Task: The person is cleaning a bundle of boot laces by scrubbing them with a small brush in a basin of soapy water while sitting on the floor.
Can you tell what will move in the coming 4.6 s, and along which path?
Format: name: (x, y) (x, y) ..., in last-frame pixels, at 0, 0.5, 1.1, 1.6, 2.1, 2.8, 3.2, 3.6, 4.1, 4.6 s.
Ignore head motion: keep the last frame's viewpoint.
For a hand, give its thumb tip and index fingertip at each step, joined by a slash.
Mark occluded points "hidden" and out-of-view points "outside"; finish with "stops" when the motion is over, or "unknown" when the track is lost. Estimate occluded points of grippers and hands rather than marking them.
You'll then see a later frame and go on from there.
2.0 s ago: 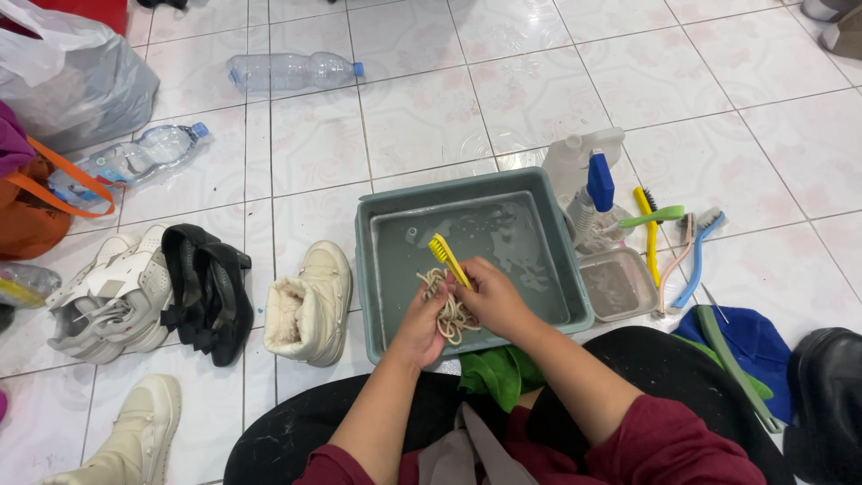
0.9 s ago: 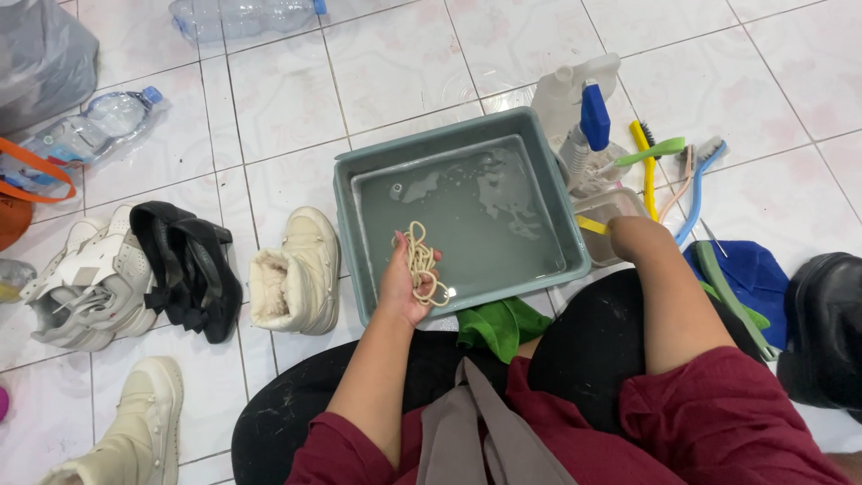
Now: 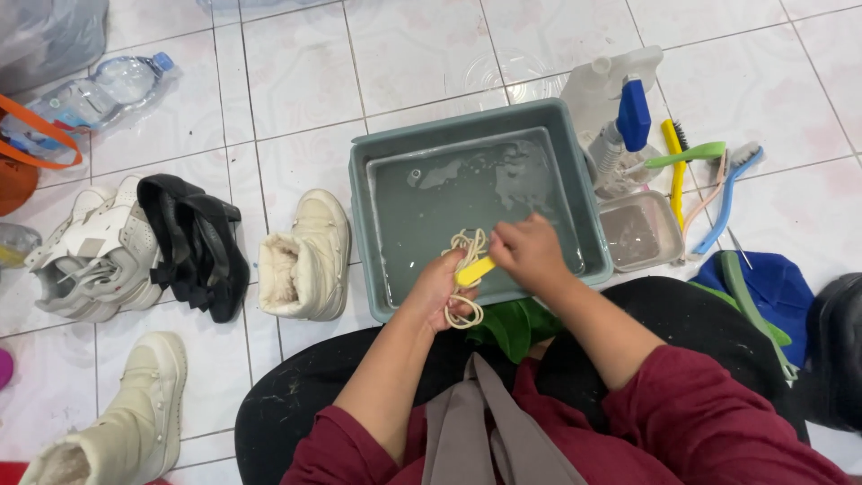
bundle of cream boot laces: (465, 276) (462, 273) (461, 301) (474, 271) (462, 261) (469, 263) (459, 260) stops
small yellow scrub brush with yellow bristles: (483, 267) (488, 253) (470, 276) (512, 228) (482, 259) (484, 251) (500, 237) (509, 226) (482, 259) (515, 219)
left hand: (467, 245)/(469, 269) (460, 246)/(468, 265) (472, 242)/(480, 260) (471, 244)/(480, 254) (469, 230)/(476, 249) (475, 238)/(479, 251) (464, 239)/(477, 224) (465, 245)/(465, 213) (473, 245)/(475, 202) (472, 269)/(466, 218)
right hand: (490, 237)/(506, 249) (499, 223)/(512, 233) (482, 231)/(503, 239) (522, 200)/(538, 214) (490, 225)/(507, 241) (495, 219)/(509, 231) (509, 210)/(523, 225) (526, 197)/(540, 215) (489, 221)/(504, 239) (535, 191)/(544, 212)

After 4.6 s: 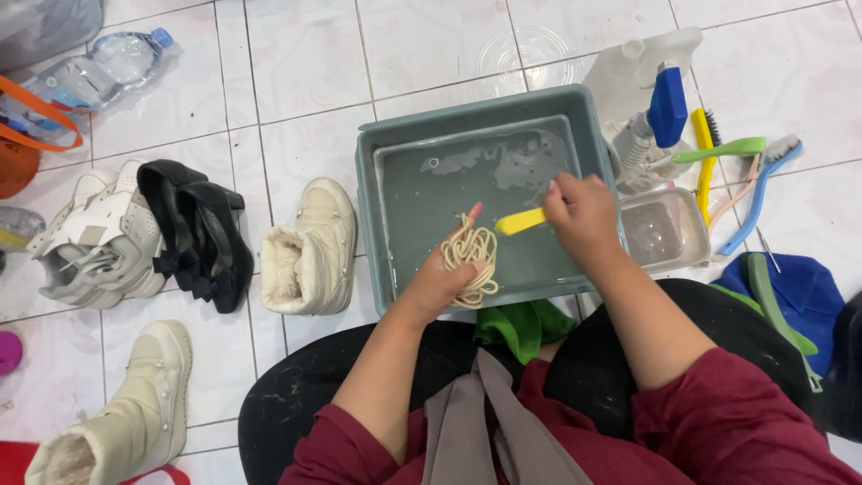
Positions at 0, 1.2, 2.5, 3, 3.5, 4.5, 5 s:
bundle of cream boot laces: (471, 259) (463, 240) (452, 259) (465, 275) (462, 260) (471, 272) (471, 280)
small yellow scrub brush with yellow bristles: (529, 218) (496, 220) (658, 233) (489, 254) (516, 224) (493, 253) (512, 244)
left hand: (483, 272)/(477, 216) (495, 255)/(469, 235) (449, 225)/(450, 236) (455, 229)/(465, 249) (458, 226)/(464, 227) (467, 234)/(470, 236) (472, 245)/(477, 250)
right hand: (553, 189)/(561, 211) (486, 235)/(484, 247) (693, 242)/(674, 240) (490, 260)/(488, 243) (524, 232)/(528, 221) (494, 255)/(509, 248) (511, 251)/(529, 240)

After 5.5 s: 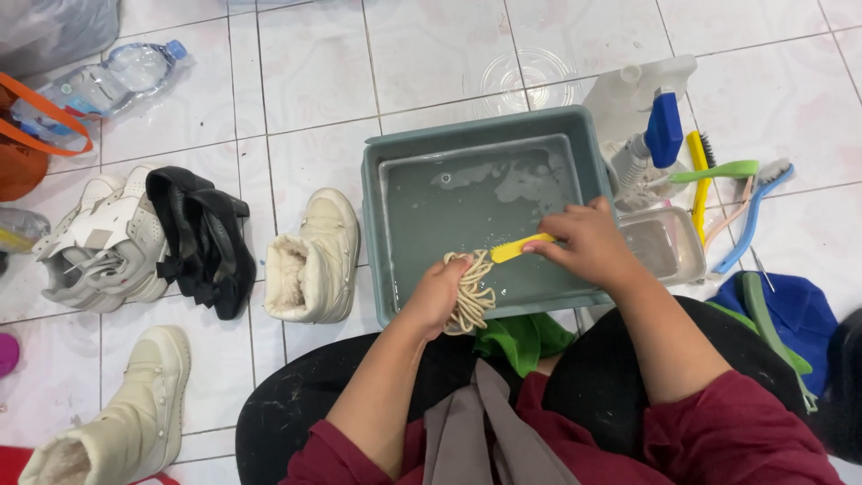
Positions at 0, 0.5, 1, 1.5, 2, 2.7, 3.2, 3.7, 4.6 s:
bundle of cream boot laces: (470, 290) (469, 295) (474, 296) (470, 290) (472, 305) (480, 296) (473, 277) (466, 271) (479, 288)
small yellow scrub brush with yellow bristles: (523, 247) (511, 254) (495, 272) (520, 253) (493, 273) (502, 236) (674, 238) (656, 240) (497, 267)
left hand: (473, 258)/(479, 270) (474, 257)/(478, 268) (478, 255)/(485, 266) (469, 256)/(478, 265) (472, 260)/(489, 271) (491, 260)/(501, 260) (459, 246)/(471, 242) (439, 229)/(464, 237) (466, 249)/(476, 254)
right hand: (523, 249)/(546, 245) (516, 259)/(535, 250) (494, 280)/(514, 269) (520, 258)/(543, 250) (479, 308)/(480, 263) (493, 252)/(492, 260) (694, 254)/(694, 259) (683, 262)/(675, 258) (512, 236)/(524, 261)

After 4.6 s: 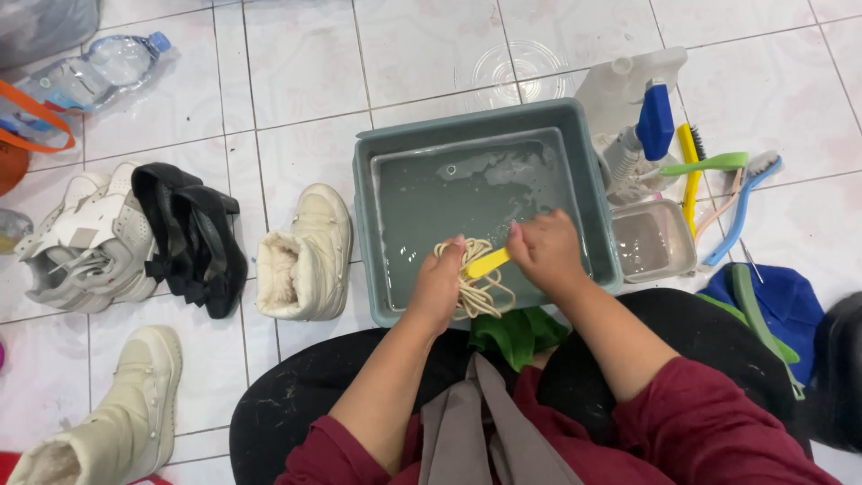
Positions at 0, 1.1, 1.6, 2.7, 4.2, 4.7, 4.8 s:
bundle of cream boot laces: (477, 279) (469, 274) (474, 277) (431, 246) (444, 241) stops
small yellow scrub brush with yellow bristles: (494, 259) (514, 243) (503, 258) (499, 233) (464, 259) (483, 240) (482, 245)
left hand: (463, 240)/(473, 246) (465, 241)/(472, 249) (462, 243)/(468, 248) (420, 228)/(429, 227) (441, 223)/(443, 214) (434, 219)/(437, 215) (429, 219)/(431, 216)
right hand: (510, 227)/(521, 252) (534, 211)/(544, 236) (519, 225)/(533, 248) (512, 211)/(519, 240) (467, 270)/(463, 238) (468, 255)/(468, 238) (464, 260)/(460, 240)

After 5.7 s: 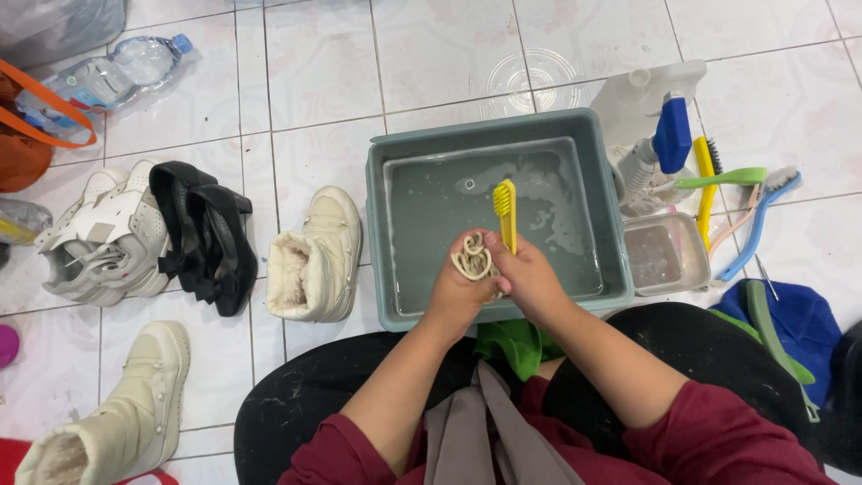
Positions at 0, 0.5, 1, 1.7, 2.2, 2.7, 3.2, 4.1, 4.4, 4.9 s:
bundle of cream boot laces: (473, 257) (464, 252) (448, 252) (455, 251) (446, 256) (452, 267) (472, 265) (482, 268) (489, 269) (501, 289)
small yellow scrub brush with yellow bristles: (508, 222) (509, 211) (495, 237) (505, 201) (650, 257) (667, 227) (535, 243) (520, 254) (519, 255) (533, 251)
left hand: (519, 280)/(491, 233) (494, 253)/(489, 234) (474, 256)/(460, 225) (487, 253)/(477, 240) (476, 257)/(471, 270) (481, 262)/(473, 286) (493, 285)/(486, 294) (491, 290)/(483, 278) (490, 290)/(481, 267) (503, 309)/(494, 301)
right hand: (484, 226)/(479, 252) (494, 231)/(482, 250) (468, 254)/(467, 252) (521, 227)/(517, 203) (674, 283)/(666, 279) (691, 229)/(698, 241) (553, 218)/(562, 225) (536, 224)/(544, 235) (534, 228)/(541, 236) (548, 222)/(557, 234)

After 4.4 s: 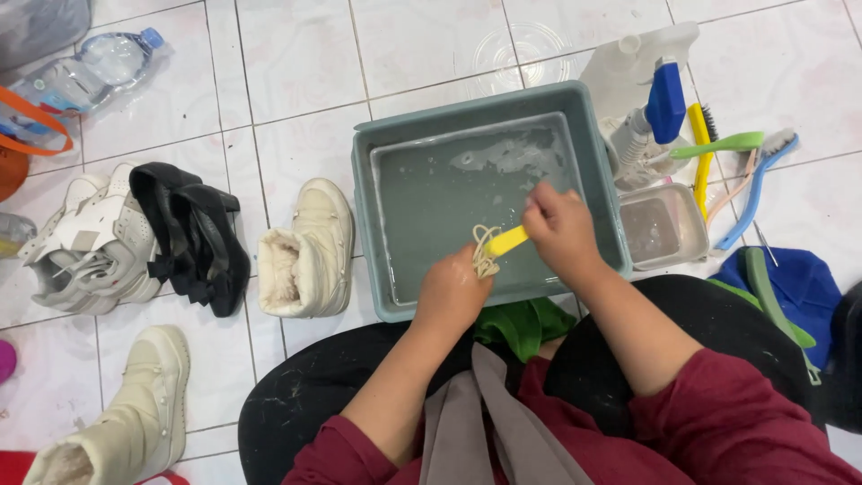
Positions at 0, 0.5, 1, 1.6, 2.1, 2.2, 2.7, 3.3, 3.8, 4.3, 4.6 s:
bundle of cream boot laces: (483, 253) (497, 273) (492, 272) (471, 243) (489, 229) (487, 240) (461, 249) (441, 249) (453, 247) (462, 257) (471, 269)
small yellow scrub brush with yellow bristles: (513, 237) (527, 232) (508, 251) (516, 204) (514, 190) (500, 203) (448, 227) (700, 214) (646, 226) (552, 224) (512, 226)
left hand: (486, 275)/(475, 252) (500, 293)/(490, 285) (495, 291)/(484, 282) (447, 219)/(476, 221) (429, 217)/(440, 214) (413, 212)/(391, 204) (447, 223)/(456, 206) (404, 212)/(441, 219) (430, 221)/(465, 225) (449, 221)/(458, 226) (474, 239)/(478, 238)
right hand: (528, 208)/(535, 216) (542, 202)/(551, 213) (513, 221)/(524, 228) (486, 239)/(492, 201) (491, 245)/(488, 209) (498, 260)/(488, 235) (448, 267)/(455, 217) (742, 243)/(715, 220) (687, 247)/(657, 231) (568, 205)/(577, 214) (532, 206)/(543, 219)

